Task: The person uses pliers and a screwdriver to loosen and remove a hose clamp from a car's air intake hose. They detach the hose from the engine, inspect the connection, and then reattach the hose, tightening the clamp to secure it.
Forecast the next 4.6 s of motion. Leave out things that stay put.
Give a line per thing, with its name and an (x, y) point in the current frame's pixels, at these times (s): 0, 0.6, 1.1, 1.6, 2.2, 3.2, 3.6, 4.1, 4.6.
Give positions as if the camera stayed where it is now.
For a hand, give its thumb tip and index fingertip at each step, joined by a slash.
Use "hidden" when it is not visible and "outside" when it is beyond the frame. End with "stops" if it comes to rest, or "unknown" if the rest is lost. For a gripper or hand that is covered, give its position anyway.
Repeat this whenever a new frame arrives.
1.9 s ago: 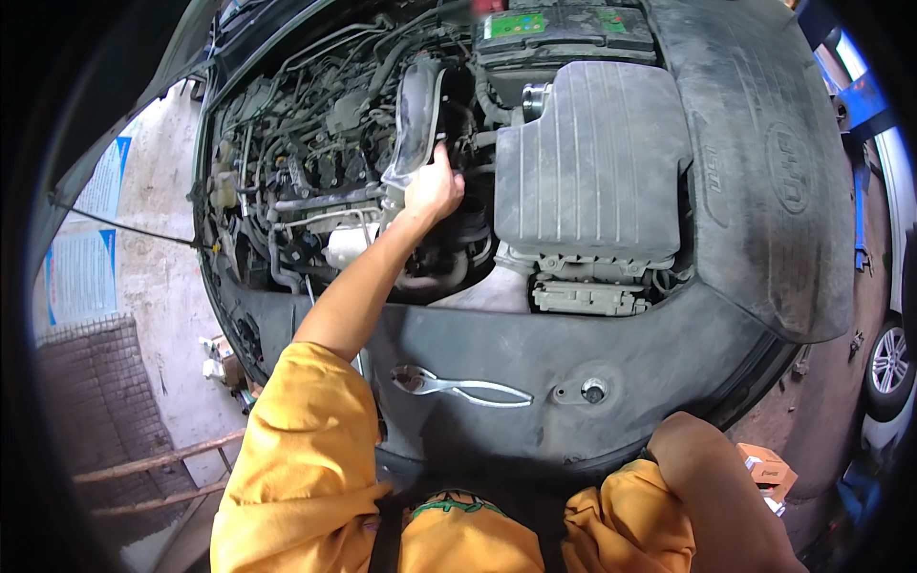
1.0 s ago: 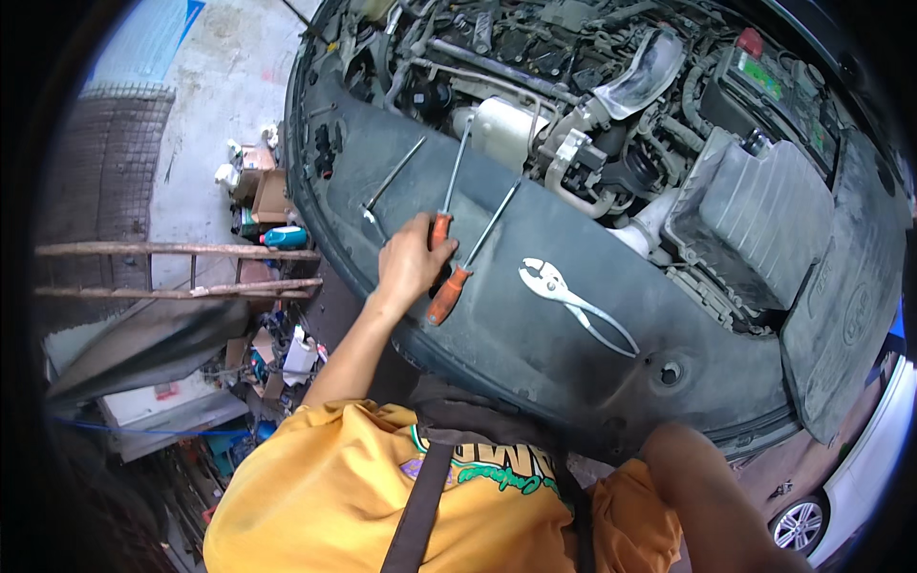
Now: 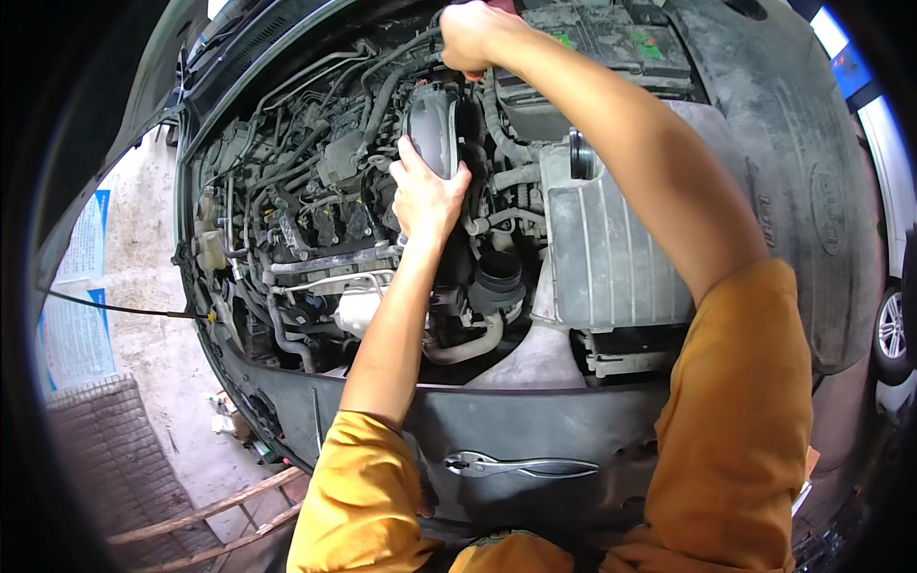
orange-handled screwdriver: (471, 73) (458, 70) (452, 77) (457, 75) hidden (454, 86) (497, 75) (402, 89) (389, 104)
left hand: (463, 167)/(400, 139) (460, 170)/(395, 140) (460, 172)/(394, 140) (461, 174)/(394, 142) (451, 179)/(383, 144) (467, 170)/(400, 140) (498, 159)/(436, 122) (481, 153)/(439, 119) (476, 154)/(437, 121)
right hand: (457, 57)/(468, 54) (443, 41)/(452, 48) (443, 61)/(439, 56) (441, 58)/(447, 53) (464, 65)/(466, 64) (466, 78)/(462, 71) (499, 78)/(510, 60) (395, 92)/(398, 77) (381, 112)/(392, 94)

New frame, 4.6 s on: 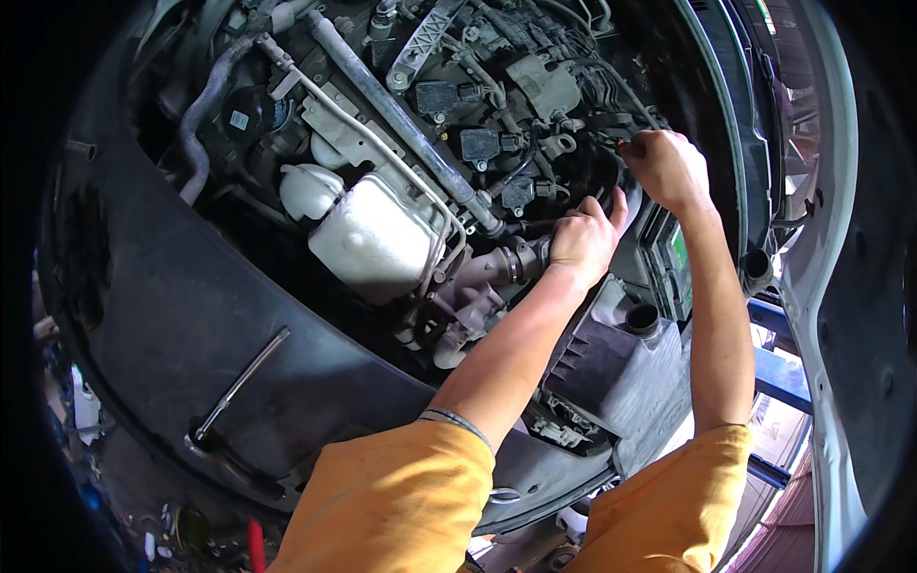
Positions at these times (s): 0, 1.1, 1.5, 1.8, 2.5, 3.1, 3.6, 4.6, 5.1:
orange-handled screwdriver: (628, 148) (614, 137) (623, 141) (643, 162) (653, 173) hidden hidden hidden hidden
orange-handled screwdriver: (377, 498) (377, 498) (377, 498) (377, 498) (375, 480) (373, 466) (476, 467) (532, 381) (526, 383)
left hand: (594, 234)/(611, 189) (594, 252)/(608, 189) (627, 127)/(612, 125) (666, 171)/(648, 162) (659, 193)/(651, 162) (660, 169)/(656, 156) (655, 172)/(649, 170) (656, 177)/(647, 164) (658, 179)/(651, 170)
right hand: (628, 150)/(640, 152) (619, 151)/(625, 150) (621, 139)/(626, 146) (631, 168)/(637, 161) (448, 445)/(450, 432) (348, 517)/(348, 484) (449, 516)/(472, 507) (535, 358)/(522, 345) (532, 355)/(522, 349)

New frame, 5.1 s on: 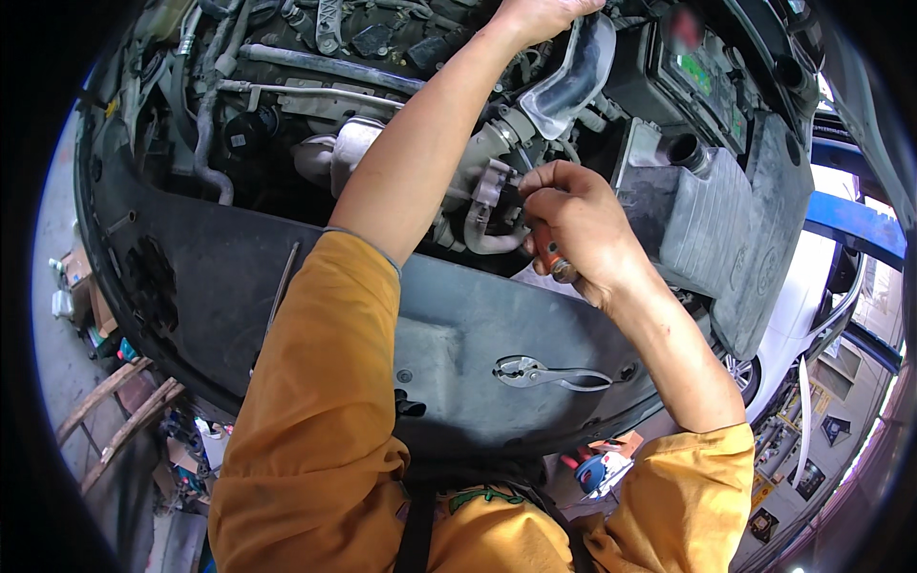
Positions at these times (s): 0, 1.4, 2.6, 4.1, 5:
orange-handled screwdriver: hidden outside hidden hidden (563, 2)
orange-handled screwdriver: (543, 232) (585, 191) (533, 185) (495, 219) (571, 198)
left hand: outside outside (602, 1)/outside outside outside
right hand: (530, 197)/(518, 195) (591, 202)/(574, 196) (534, 207)/(527, 201) (508, 177)/(496, 175) (576, 259)/(573, 276)

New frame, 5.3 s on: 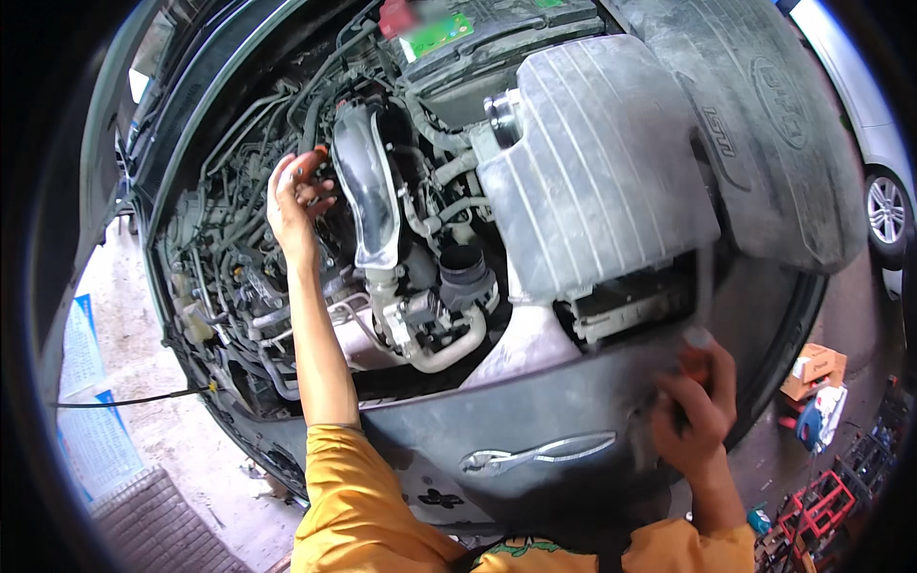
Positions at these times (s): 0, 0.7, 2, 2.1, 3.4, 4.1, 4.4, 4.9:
orange-handled screwdriver: (314, 158) (302, 163) (354, 93) (356, 93) (329, 87) (342, 76) (347, 75) (342, 82)
orange-handled screwdriver: (698, 341) (748, 352) (737, 346) (736, 347) (740, 341) (744, 333) stops
left hand: (285, 172)/(296, 155) (293, 157)/(296, 153) (375, 93)/(363, 93) (377, 92)/(364, 92) (342, 75)/(345, 86) (357, 70)/(356, 82) (361, 70)/(359, 78) (361, 70)/(361, 76)
right hand: (672, 392)/(665, 378) (704, 395)/(701, 385) (699, 392)/(696, 384) (699, 392)/(696, 384) (700, 391)/(697, 383) (704, 383)/(701, 375) stops

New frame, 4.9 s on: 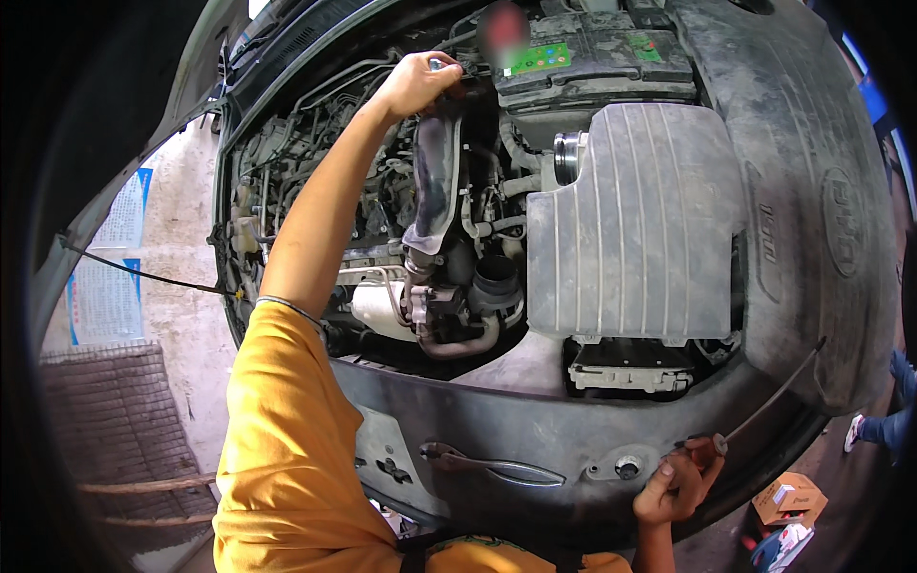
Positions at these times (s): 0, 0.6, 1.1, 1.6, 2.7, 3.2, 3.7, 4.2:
orange-handled screwdriver: (731, 437) (764, 397) (758, 338) (747, 465) (718, 481) (717, 476) stops
left hand: (464, 70)/(464, 74) (464, 70)/(463, 76) (463, 70)/(464, 78) (458, 64)/(458, 68) (471, 66)/(467, 83) (485, 63)/(481, 73) (479, 61)/(471, 66) (491, 58)/(482, 60)
right hand: (671, 466)/(672, 460) (710, 442)/(719, 424) (719, 397)/(726, 376) (701, 479)/(713, 471) (701, 471)/(710, 456) (441, 166)/(495, 142) (424, 165)/(489, 129) (429, 158)/(482, 121)

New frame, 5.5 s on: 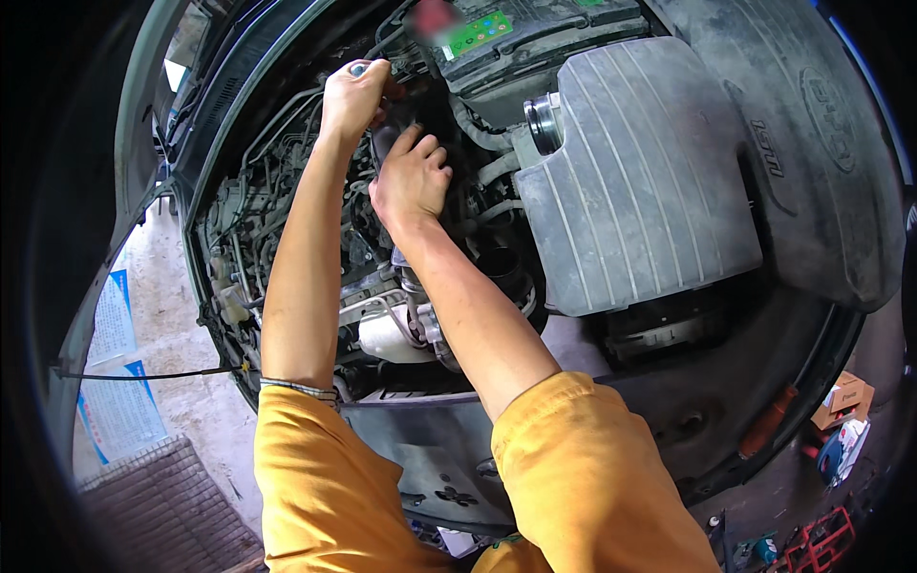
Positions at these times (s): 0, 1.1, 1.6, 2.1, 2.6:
orange-handled screwdriver: (372, 77) (380, 75) (419, 70) (403, 78) (387, 66)
left hand: (385, 63)/(393, 82) (406, 68)/(403, 77) (436, 85)/(435, 74) (424, 89)/(425, 80) (412, 63)/(407, 75)

